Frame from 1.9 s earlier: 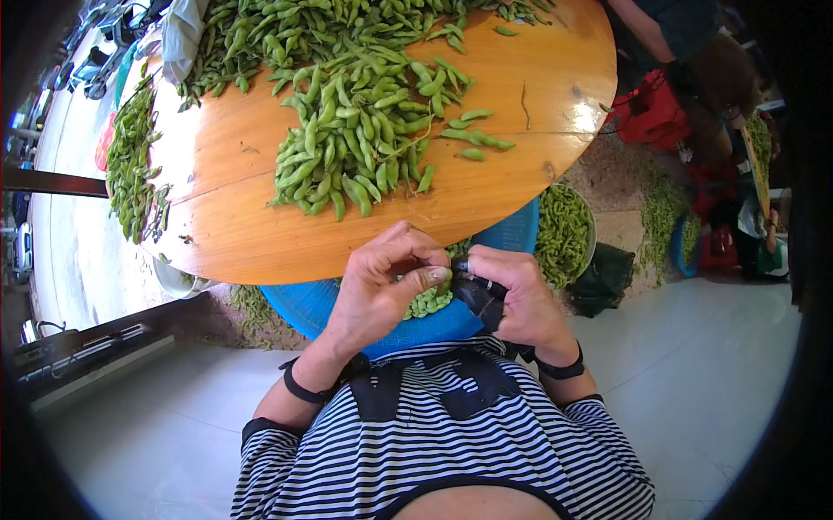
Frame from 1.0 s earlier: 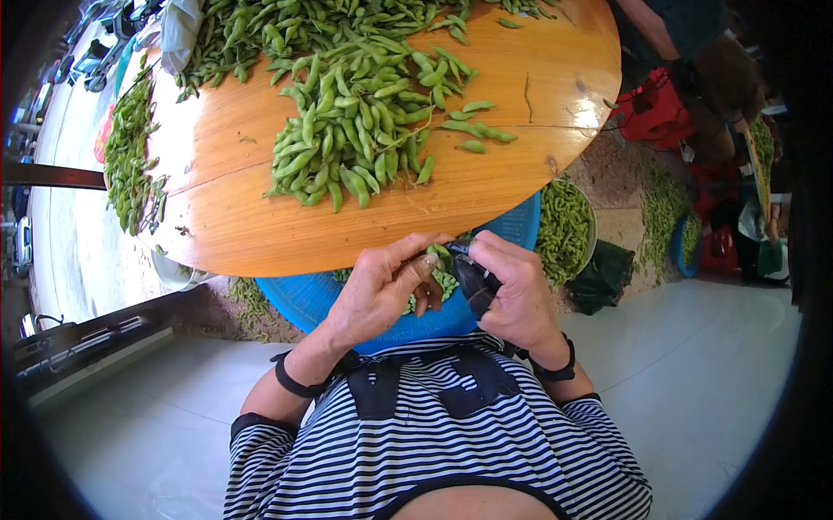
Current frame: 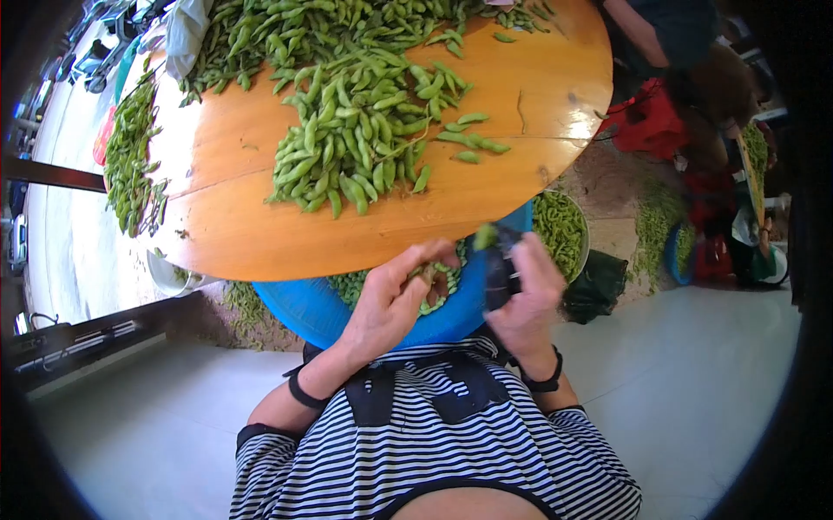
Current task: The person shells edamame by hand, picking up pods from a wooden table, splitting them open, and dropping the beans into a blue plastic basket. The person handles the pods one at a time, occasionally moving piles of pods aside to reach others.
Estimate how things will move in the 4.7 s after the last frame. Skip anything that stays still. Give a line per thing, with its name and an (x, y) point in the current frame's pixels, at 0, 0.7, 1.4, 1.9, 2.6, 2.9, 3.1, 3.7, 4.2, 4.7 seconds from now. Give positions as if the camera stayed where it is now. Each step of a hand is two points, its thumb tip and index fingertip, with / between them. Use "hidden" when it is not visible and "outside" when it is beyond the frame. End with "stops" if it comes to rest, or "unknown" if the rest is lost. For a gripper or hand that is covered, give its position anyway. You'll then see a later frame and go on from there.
green edamame pod: (489, 144) (466, 205) (437, 273) (425, 237) (445, 252) (448, 261) (443, 263) (447, 270) (435, 279) (454, 273)
short green edamame pod: (466, 157) (466, 157) (460, 171) (444, 196) stops
plump green edamame pod: hidden hidden (445, 157) (433, 177) stops
left hand: (427, 271)/(450, 244) (462, 155)/(478, 140) (409, 279)/(419, 263) (417, 253)/(424, 245) (434, 269)/(426, 262) (432, 270)/(433, 275) (446, 270)/(435, 262) (439, 275)/(440, 271) (432, 290)/(443, 278) (443, 283)/(453, 274)
right hand: (489, 273)/(506, 256) (581, 253)/(582, 232) (486, 168)/(477, 144) (478, 232)/(469, 204) (458, 272)/(452, 270) (472, 265)/(452, 260) (456, 279)/(461, 266) (460, 272)/(461, 238) (451, 279)/(447, 243) (467, 266)/(469, 233)

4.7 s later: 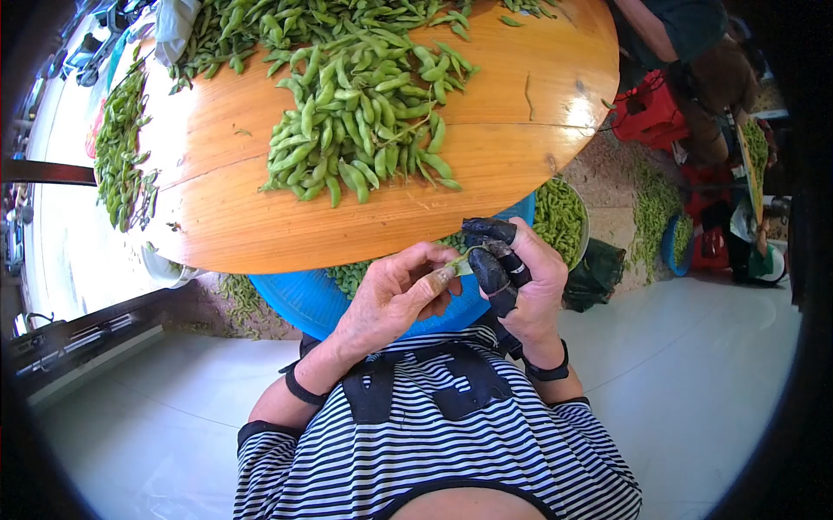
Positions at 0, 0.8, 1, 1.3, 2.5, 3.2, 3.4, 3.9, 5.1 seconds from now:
green edamame pod: (459, 265) (465, 269) (461, 270) (459, 252) (461, 282) (544, 241) hidden hidden hidden
short green edamame pod: (449, 183) (449, 183) (449, 183) (449, 183) (449, 183) (449, 183) (449, 183) (465, 190) (443, 247)
left hand: (448, 275)/(458, 266) (437, 272)/(431, 275) (443, 269)/(444, 274) (437, 257)/(445, 278) (439, 267)/(451, 244) (451, 286)/(459, 269) (436, 221)/(447, 201) (454, 196)/(462, 179) (435, 243)/(433, 259)
right hand: (474, 258)/(476, 225) (463, 272)/(460, 229) (460, 279)/(456, 236) (457, 275)/(444, 232) (461, 288)/(454, 233) (533, 242)/(547, 224) (595, 236)/(609, 219) (598, 240)/(601, 213) (460, 266)/(448, 243)

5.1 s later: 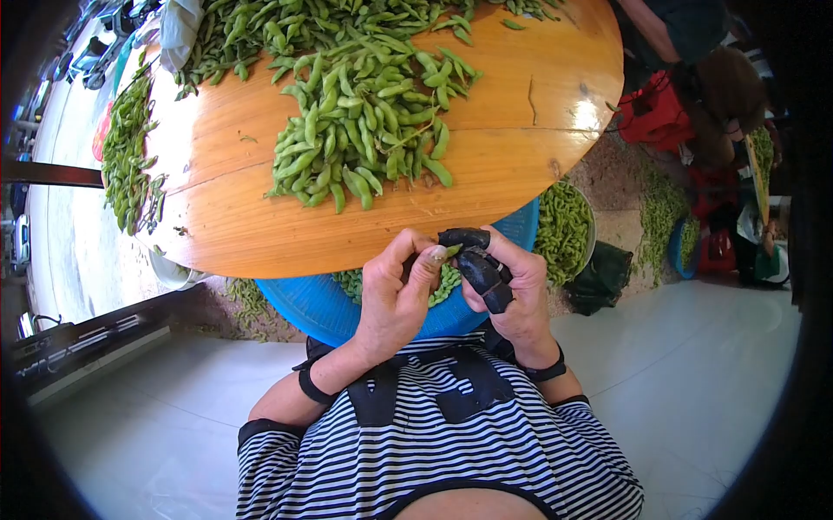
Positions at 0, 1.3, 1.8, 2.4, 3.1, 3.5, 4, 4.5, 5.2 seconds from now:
short green edamame pod: (446, 252) (456, 263) (441, 278) hidden hidden hidden hidden hidden hidden
plump green edamame pod: (439, 172) (439, 172) (439, 172) (449, 178) (470, 227) (459, 233) (467, 243) (468, 237) (477, 261)
left hand: (438, 249)/(436, 264) (444, 262)/(459, 255) (437, 271)/(448, 272) (417, 189)/(439, 165) (449, 231)/(455, 222) (445, 244)/(440, 242) (449, 246)/(454, 254) (450, 250)/(439, 248) (453, 251)/(452, 270)
right hand: (463, 271)/(451, 249) (468, 278)/(469, 244) (459, 287)/(458, 256) (618, 248)/(621, 230) (494, 255)/(483, 208) (473, 269)/(463, 241) (487, 276)/(475, 249) (477, 283)/(464, 248) (487, 271)/(475, 264)

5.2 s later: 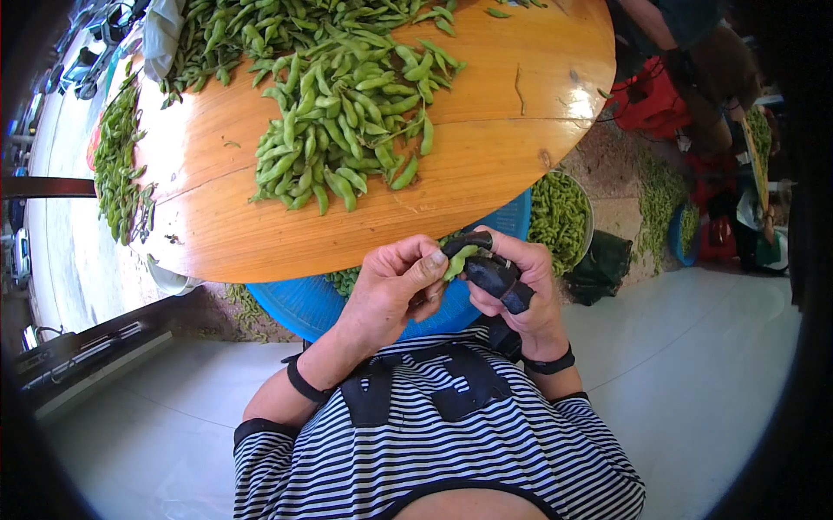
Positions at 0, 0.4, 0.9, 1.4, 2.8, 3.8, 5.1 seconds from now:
plump green edamame pod: (458, 261) (456, 259) (452, 271) (450, 262) (422, 251) (595, 205) hidden
curved green edamame pod: (405, 174) (405, 174) (405, 174) (405, 174) (405, 174) (405, 174) (447, 272)
left hand: (437, 250)/(437, 269) (445, 262)/(437, 237) (462, 278)/(451, 267) (442, 278)/(444, 260) (422, 259)/(446, 236) (420, 255)/(431, 232) (425, 273)/(428, 274)
right hand: (473, 269)/(460, 262) (467, 282)/(471, 267) (469, 302)/(477, 286) (478, 290)/(480, 276) (448, 275)/(451, 256) (611, 237)/(612, 212) (479, 263)/(446, 254)

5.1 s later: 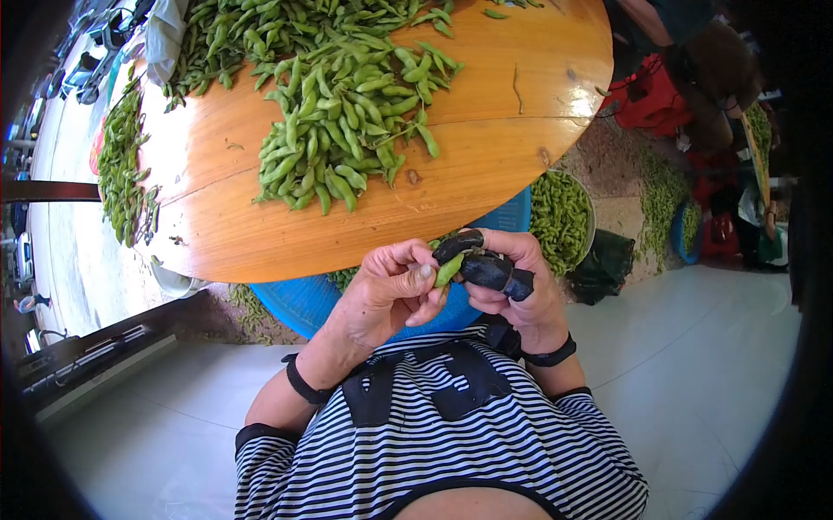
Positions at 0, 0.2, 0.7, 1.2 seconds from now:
curved green edamame pod: (448, 269) (450, 258) (443, 254) (437, 248)
left hand: (426, 270)/(429, 270) (449, 275)/(442, 268) (438, 257)/(439, 279) (430, 257)/(447, 260)
right hand: (479, 259)/(447, 250) (473, 260)/(457, 256) (464, 271)/(469, 266) (462, 276)/(462, 247)

